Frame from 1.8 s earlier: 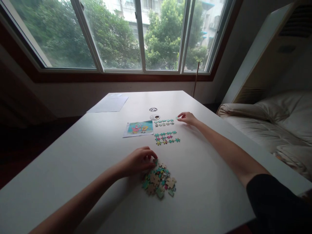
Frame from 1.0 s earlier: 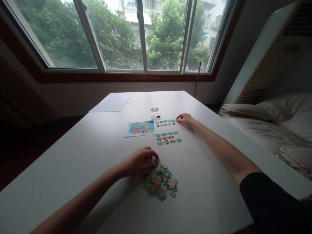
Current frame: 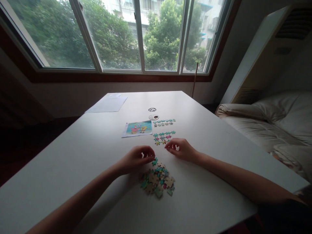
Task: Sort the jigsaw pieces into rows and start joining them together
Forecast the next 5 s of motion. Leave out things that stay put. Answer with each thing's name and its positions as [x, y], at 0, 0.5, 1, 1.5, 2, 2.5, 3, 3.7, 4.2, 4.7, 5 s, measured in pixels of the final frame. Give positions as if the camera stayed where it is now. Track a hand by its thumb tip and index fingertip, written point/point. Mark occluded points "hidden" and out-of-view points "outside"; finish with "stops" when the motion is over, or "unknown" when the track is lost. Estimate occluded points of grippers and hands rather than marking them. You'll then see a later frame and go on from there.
green patterned jigsaw piece: [154, 157] [160, 155] [162, 152] [161, 155] [161, 158] [170, 140] [173, 136] [159, 127] [155, 128] stops
left hand: [155, 158]/[154, 159] [159, 158]/[158, 157] [160, 153]/[159, 160] [160, 155]/[157, 159] [161, 156]/[158, 160] [154, 154]/[155, 155] [152, 157]/[154, 158] stops
right hand: [168, 150]/[166, 150] [162, 158]/[163, 157] [169, 154]/[168, 155] [166, 159]/[164, 153] [165, 163]/[162, 154] [173, 144]/[172, 137] [174, 139]/[173, 134] [160, 128]/[161, 127] [157, 130]/[157, 127] [158, 127]/[158, 126] [174, 120]/[173, 119]

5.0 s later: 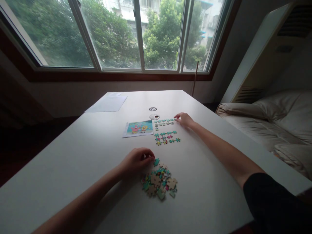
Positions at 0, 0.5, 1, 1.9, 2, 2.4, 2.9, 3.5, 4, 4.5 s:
teal edge jigsaw piece: [175, 119] [176, 122] [168, 126] [161, 129] stops
plain teal jigsaw piece: [156, 162] [156, 162] [156, 162] [157, 160] [157, 160] [156, 157] [156, 157] [157, 158] [160, 155] [168, 142]
left hand: [152, 159]/[154, 161] [152, 159]/[154, 161] [153, 159]/[154, 160] [155, 162]/[156, 159] [154, 162]/[156, 159] [154, 157]/[158, 156] [153, 157]/[154, 158] [153, 158]/[154, 159] [160, 156]/[156, 153] [158, 158]/[157, 155]
right hand: [176, 120]/[175, 119] [178, 123]/[177, 123] [170, 127]/[169, 127] [162, 132]/[161, 132] [163, 141]/[162, 142] [165, 157]/[162, 154] [160, 159]/[158, 155] [162, 159]/[161, 159] [164, 156]/[162, 154] [173, 144]/[170, 143]

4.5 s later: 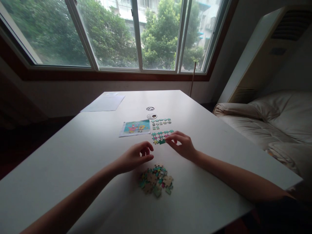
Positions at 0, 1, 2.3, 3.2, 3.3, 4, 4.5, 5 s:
plain teal jigsaw piece: [163, 140] [174, 115] [172, 119] stops
red and teal jigsaw piece: hidden [159, 165] [158, 153] [159, 151] [159, 152] [170, 136] [175, 132] [174, 134]
left hand: [153, 156]/[153, 153] [156, 165]/[162, 165] [155, 153]/[154, 156] [156, 151]/[155, 156] [156, 151]/[155, 156] [150, 160]/[154, 163] stops
right hand: [168, 142]/[166, 141] [177, 116]/[177, 115] [174, 120]/[173, 120] [165, 152]/[163, 152] [165, 152]/[163, 152] [175, 138]/[173, 136] [177, 132]/[177, 133] [177, 135]/[176, 135]

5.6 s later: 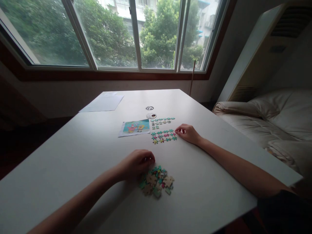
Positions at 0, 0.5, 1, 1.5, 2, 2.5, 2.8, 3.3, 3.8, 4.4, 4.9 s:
dark green jigsaw piece: hidden [155, 167] [152, 167] [156, 165] [157, 157] [158, 154] [157, 153] [171, 134] [172, 132] [181, 137] [180, 137]
left hand: [150, 162]/[154, 165] [156, 166]/[157, 167] [150, 161]/[152, 163] [153, 164]/[152, 168] [155, 159]/[154, 163] [155, 155]/[154, 159] [155, 155]/[154, 158] [152, 161]/[153, 162] [155, 162]/[155, 161] stops
right hand: [177, 132]/[176, 133] [175, 133]/[174, 134] [161, 169]/[158, 165] [160, 169]/[159, 167] [161, 157]/[160, 155] [165, 149]/[162, 148] [163, 154]/[162, 152] [176, 136]/[175, 135] [178, 134]/[176, 133] [185, 136]/[184, 135] [182, 138]/[181, 137]

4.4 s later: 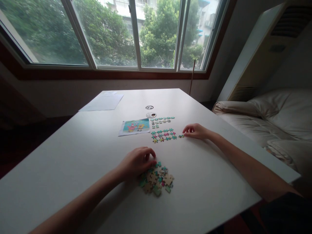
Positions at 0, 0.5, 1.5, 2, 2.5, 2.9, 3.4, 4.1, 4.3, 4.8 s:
teal green jigsaw piece: [158, 164] [158, 161] [156, 161] [158, 158] [160, 157] [161, 156] [159, 157] [162, 150] [172, 135] [173, 133]
left hand: [155, 162]/[155, 160] [155, 161]/[155, 159] [151, 161]/[154, 160] [156, 157]/[156, 158] [160, 154]/[156, 152] [159, 155]/[158, 149] [158, 157]/[157, 146] [155, 156]/[154, 152] [153, 178]/[156, 167] [154, 179]/[156, 174]
right hand: [185, 135]/[184, 134] [181, 137]/[181, 136] [167, 161]/[166, 160] [164, 158]/[163, 158] [164, 160]/[164, 159] [163, 160]/[161, 152] [163, 160]/[159, 151] [167, 156]/[163, 148] [175, 140]/[172, 133] [176, 138]/[174, 131]

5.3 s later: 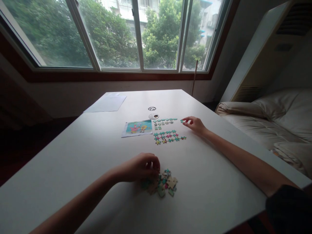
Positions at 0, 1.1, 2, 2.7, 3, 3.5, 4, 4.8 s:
pink jigsaw piece: [157, 172] [157, 154] [164, 155] [164, 156] [170, 144] [175, 137] [183, 133] [183, 134]
left hand: [158, 174]/[158, 174] [159, 152]/[158, 154] [164, 155]/[161, 157] [164, 156]/[161, 158] [162, 156]/[160, 157] [150, 174]/[151, 172] [151, 177]/[154, 174] [152, 177]/[154, 174]
right hand: [184, 123]/[183, 121] [182, 123]/[180, 121] [168, 157]/[168, 156] [169, 157]/[168, 156] [175, 146]/[174, 145] [179, 139]/[178, 138] [186, 133]/[186, 133] [186, 134]/[185, 134]

